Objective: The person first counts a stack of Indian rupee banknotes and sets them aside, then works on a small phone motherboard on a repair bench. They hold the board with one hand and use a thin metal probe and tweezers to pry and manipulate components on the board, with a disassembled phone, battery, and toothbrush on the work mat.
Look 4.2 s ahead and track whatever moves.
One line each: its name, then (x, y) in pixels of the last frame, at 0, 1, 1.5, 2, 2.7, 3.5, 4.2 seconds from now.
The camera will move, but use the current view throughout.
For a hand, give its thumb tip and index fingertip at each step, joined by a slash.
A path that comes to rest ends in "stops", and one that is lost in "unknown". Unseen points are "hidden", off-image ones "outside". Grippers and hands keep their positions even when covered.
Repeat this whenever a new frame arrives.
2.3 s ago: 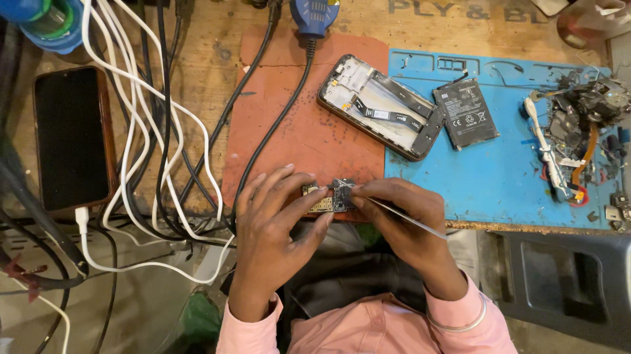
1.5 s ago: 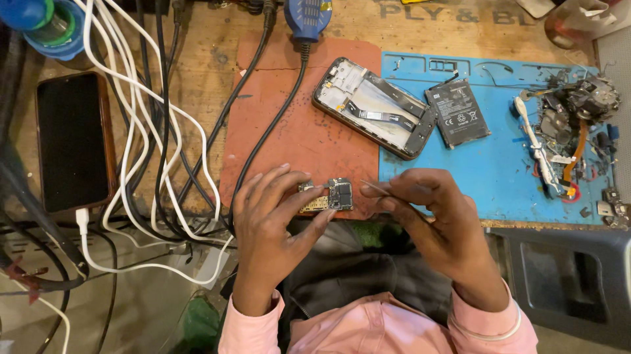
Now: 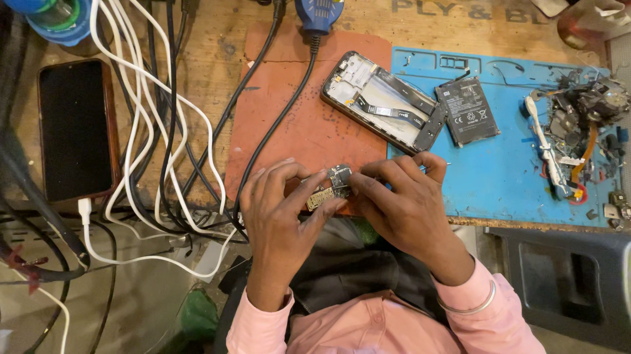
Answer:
right hand: (354, 197)/(351, 177) (356, 201)/(352, 178) (360, 195)/(349, 174) (356, 197)/(349, 175) (357, 197)/(346, 175) (374, 183)/(368, 164) (383, 171)/(377, 155)

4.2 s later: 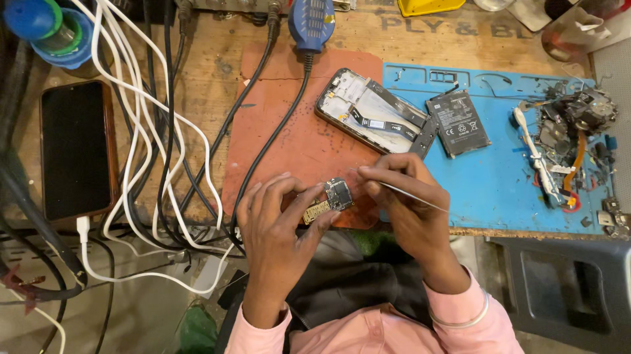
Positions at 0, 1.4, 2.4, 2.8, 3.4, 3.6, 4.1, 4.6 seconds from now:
thin metal tweezers: (402, 192) (386, 196) (386, 209) (383, 204) (384, 203) (383, 202) (383, 196) (378, 192)
left hand: (335, 214)/(318, 189) (333, 206)/(302, 183) (334, 210)/(302, 189) (333, 209)/(302, 188) (338, 209)/(307, 188) stops
right hand: (376, 185)/(370, 169) (348, 200)/(356, 186) (347, 207)/(356, 194) (344, 207)/(355, 194) (345, 206)/(356, 193) (347, 204)/(356, 194) (348, 205)/(356, 193) (343, 205)/(352, 189)

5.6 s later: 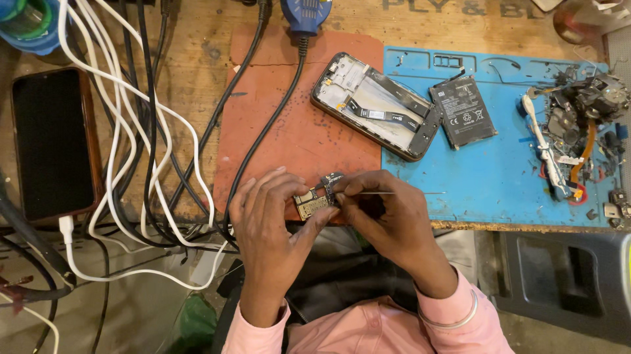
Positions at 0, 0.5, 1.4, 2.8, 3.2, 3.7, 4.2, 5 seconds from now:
small phone motherboard: (318, 197) (317, 199) (317, 204) (314, 198) (316, 200) (315, 198) (318, 202) (337, 198)
thin metal tweezers: (386, 193) (390, 192) (386, 193) (383, 197) (385, 194) (383, 195) (380, 197) (401, 205)
left hand: (330, 208)/(299, 188) (335, 211)/(299, 194) (323, 219)/(295, 201) (321, 216)/(294, 201) (322, 216)/(295, 202) (321, 216)/(295, 202) (321, 219)/(297, 208) (333, 215)/(311, 206)
right hand: (343, 199)/(353, 186) (342, 198)/(352, 187) (337, 200)/(347, 188) (333, 198)/(345, 188) (337, 197)/(348, 187) (336, 199)/(347, 188) (335, 198)/(348, 188) (356, 199)/(371, 188)

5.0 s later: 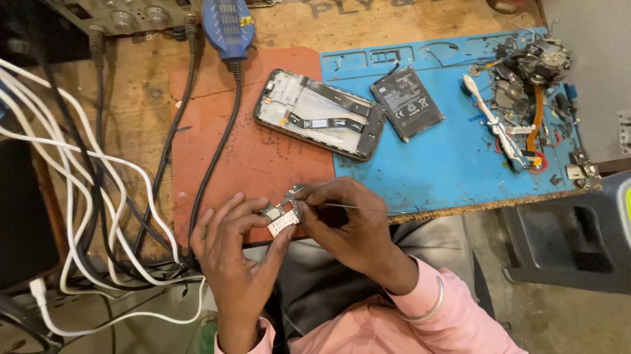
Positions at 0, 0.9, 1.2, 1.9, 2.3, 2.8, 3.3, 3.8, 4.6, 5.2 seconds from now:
small phone motherboard: (286, 210) (381, 188) (390, 176) (394, 179) (395, 181) (394, 182) (390, 179) stops
thin metal tweezers: (346, 206) (502, 178) (486, 181) (485, 183) (476, 187) (474, 188) (458, 184) (460, 191) (460, 194) (463, 196)
left hand: (287, 228)/(260, 223) (376, 208)/(357, 198) (386, 195)/(368, 182) (391, 195)/(377, 171) (390, 199)/(375, 175) (389, 199)/(374, 175) (389, 198)/(368, 190) (390, 196)/(369, 194) stops
right hand: (303, 209)/(314, 196) (428, 167)/(455, 157) (416, 171)/(442, 160) (420, 172)/(439, 161) (421, 179)/(441, 169) (421, 177)/(437, 169) (412, 178)/(422, 170) stops

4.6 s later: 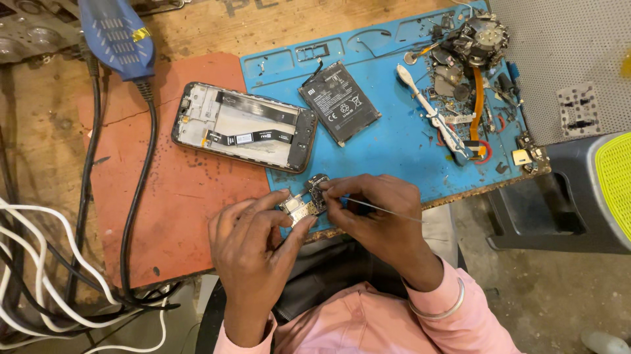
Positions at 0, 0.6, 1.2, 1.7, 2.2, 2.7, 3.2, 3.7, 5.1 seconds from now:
small phone motherboard: (307, 202) (307, 200) (305, 203) (305, 204) (305, 211) (311, 216) stops
thin metal tweezers: (379, 208) (382, 209) (378, 210) (378, 215) (384, 220) (386, 215) (373, 211) (370, 208) (370, 207)
left hand: (308, 220)/(284, 222) (308, 220)/(284, 221) (307, 222)/(284, 224) (308, 223)/(285, 224) (319, 226)/(286, 223) (324, 248)/(300, 226) (322, 248)/(301, 227) stops

